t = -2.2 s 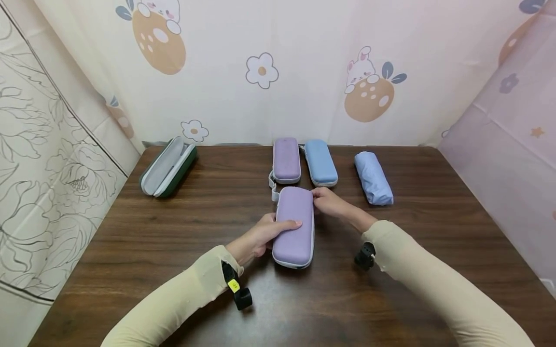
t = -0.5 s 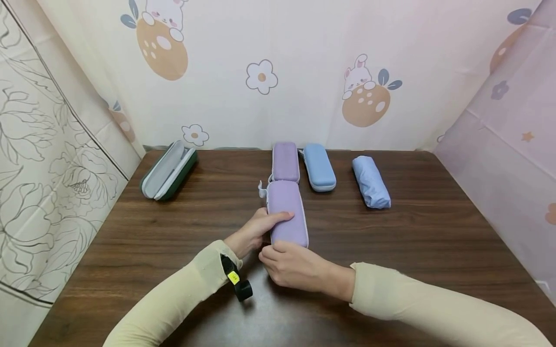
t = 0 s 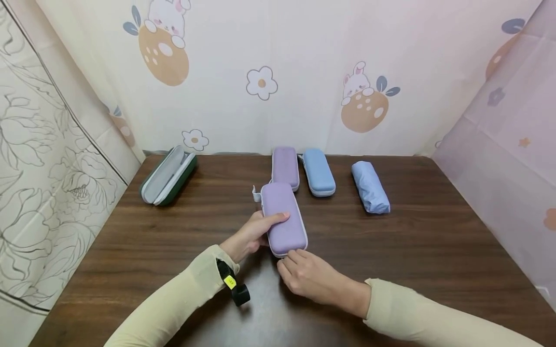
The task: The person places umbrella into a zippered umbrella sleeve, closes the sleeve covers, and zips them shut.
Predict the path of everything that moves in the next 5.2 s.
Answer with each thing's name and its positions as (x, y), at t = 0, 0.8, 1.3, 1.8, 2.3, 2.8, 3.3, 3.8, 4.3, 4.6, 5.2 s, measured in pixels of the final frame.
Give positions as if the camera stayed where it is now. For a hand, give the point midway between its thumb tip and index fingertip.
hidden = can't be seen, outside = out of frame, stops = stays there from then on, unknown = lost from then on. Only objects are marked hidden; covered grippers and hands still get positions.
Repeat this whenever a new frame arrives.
lilac zippered umbrella case: (284, 220) (279, 213) (280, 210) (283, 206) (289, 219) (292, 228) (298, 235) (298, 237) (305, 247) (296, 235) (286, 222)
left hand: (294, 216) (290, 209) (290, 206) (291, 202) (301, 217) (305, 225) (311, 232) (314, 234) (320, 245) (310, 231) (296, 218)
right hand: (293, 267) (307, 255) (324, 242) (311, 247) (327, 230) (329, 203) (318, 192) (313, 189) (305, 201) (309, 194) (304, 218)

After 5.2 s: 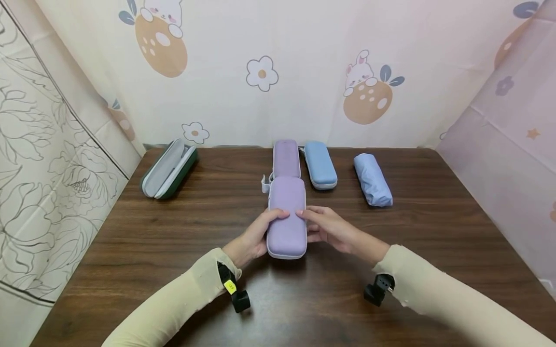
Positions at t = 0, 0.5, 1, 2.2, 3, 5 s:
left hand: (296, 212) (294, 211) (292, 212) (285, 211) (264, 198) unknown
right hand: (305, 212) (310, 213) (308, 214) (301, 211) (309, 204) (382, 176)

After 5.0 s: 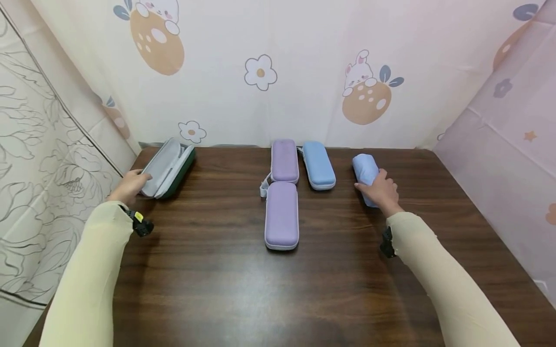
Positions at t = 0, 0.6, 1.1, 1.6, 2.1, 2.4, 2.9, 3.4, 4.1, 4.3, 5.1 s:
dark green zippered umbrella case: hidden (174, 173) (194, 175) (236, 196) (290, 204) (310, 208) (312, 208) (315, 210) (322, 214) (324, 220) (330, 223)

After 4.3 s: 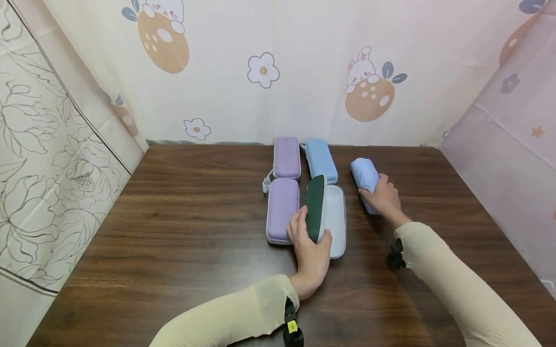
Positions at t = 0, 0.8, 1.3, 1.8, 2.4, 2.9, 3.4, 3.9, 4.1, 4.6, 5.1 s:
dark green zippered umbrella case: (324, 215) (329, 219) (329, 218) (328, 219) (327, 216) (327, 217) (327, 217) (337, 219) (340, 219) (341, 220) (337, 216)
light blue folded umbrella: (368, 186) (369, 186) (364, 193) (342, 210) (339, 216) (338, 217) (338, 217) hidden hidden hidden hidden
left hand: (327, 219) (332, 220) (331, 218) (333, 223) (340, 221) (339, 222) (339, 222) (346, 223) (346, 224) (341, 221) (346, 209)
right hand: (382, 183) (382, 182) (376, 188) (355, 207) (352, 215) (353, 212) (351, 210) (356, 204) (354, 209) (358, 211) (356, 203)

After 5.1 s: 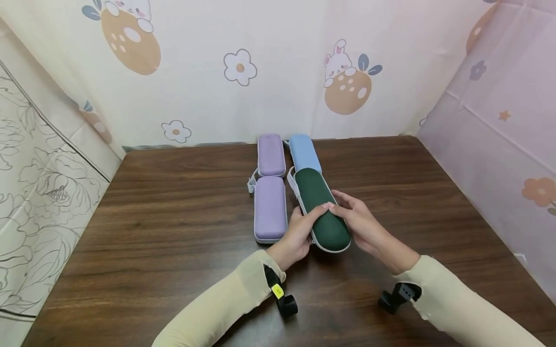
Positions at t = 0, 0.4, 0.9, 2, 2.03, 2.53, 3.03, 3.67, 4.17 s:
dark green zippered umbrella case: (322, 210) (304, 190) (286, 177) (268, 187) (267, 187) (280, 200) (296, 232) (304, 248) (303, 229)
left hand: (330, 203) (312, 182) (296, 168) (278, 179) (277, 180) (288, 195) (307, 230) (315, 246) (314, 228)
right hand: (340, 196) (350, 191) (313, 217) (319, 224) (320, 223) (321, 208) (327, 182) (312, 199) (329, 187)

